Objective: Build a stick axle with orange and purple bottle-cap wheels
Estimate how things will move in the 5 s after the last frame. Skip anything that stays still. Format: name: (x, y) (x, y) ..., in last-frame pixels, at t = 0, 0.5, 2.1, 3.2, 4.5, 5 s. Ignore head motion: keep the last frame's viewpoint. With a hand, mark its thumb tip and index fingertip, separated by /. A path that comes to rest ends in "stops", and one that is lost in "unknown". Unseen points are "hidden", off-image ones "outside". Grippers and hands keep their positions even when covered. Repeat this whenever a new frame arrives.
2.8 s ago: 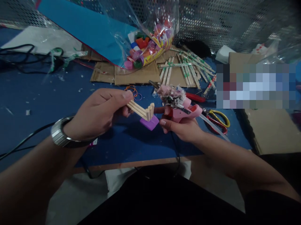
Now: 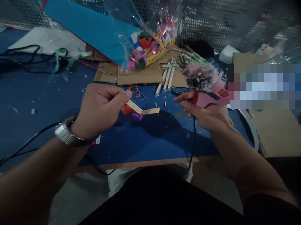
pink hot glue gun: (207, 91) (196, 99) (200, 114) (200, 114) hidden hidden
left hand: (130, 93)/(120, 111) (136, 99)/(121, 117) (124, 87)/(116, 111) (125, 87)/(114, 110) (125, 87)/(116, 110) (126, 87)/(117, 111)
right hand: (179, 102)/(188, 99) (168, 112)/(179, 110) (179, 129)/(170, 121) (177, 128)/(170, 123) unknown

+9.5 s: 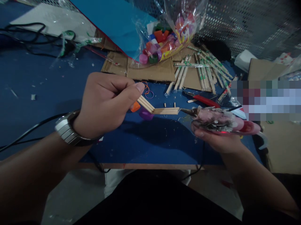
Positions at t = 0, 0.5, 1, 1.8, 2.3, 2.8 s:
left hand: (142, 85)/(128, 109) (141, 84)/(123, 108) (142, 84)/(125, 109) (142, 83)/(127, 109) (143, 84)/(128, 108) (147, 88)/(131, 111)
right hand: (188, 131)/(190, 128) (188, 131)/(186, 129) (189, 133)/(189, 133) (190, 135)/(187, 121) unknown

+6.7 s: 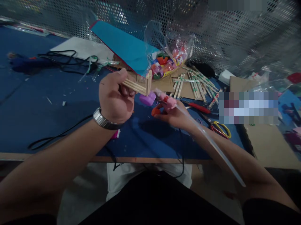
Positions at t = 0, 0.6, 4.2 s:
bent wooden stick axle with purple cap: (145, 91) (156, 103) (160, 102)
left hand: (127, 70)/(119, 94) (145, 83)/(139, 101) (154, 86)/(146, 104)

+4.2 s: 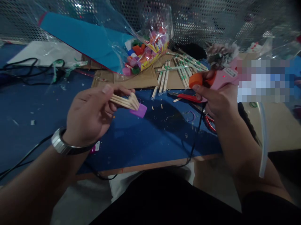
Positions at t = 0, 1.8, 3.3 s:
pink hot glue gun: hidden (181, 108) (195, 91)
bent wooden stick axle with purple cap: (132, 105) (148, 141) (144, 135)
orange bottle cap: hidden (165, 121) (176, 104)
left hand: (117, 87)/(112, 111) (146, 124)/(139, 138) (142, 119)/(129, 134)

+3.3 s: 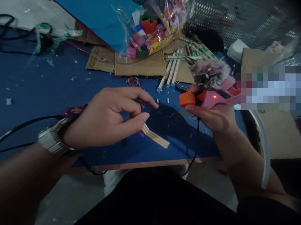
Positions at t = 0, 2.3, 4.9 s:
pink hot glue gun: (215, 88) hidden (196, 104)
bent wooden stick axle with purple cap: (150, 133) (147, 121) (144, 111)
orange bottle cap: (187, 99) hidden (174, 116)
left hand: (149, 113)/(132, 130) (146, 105)/(133, 122) (140, 94)/(130, 110)

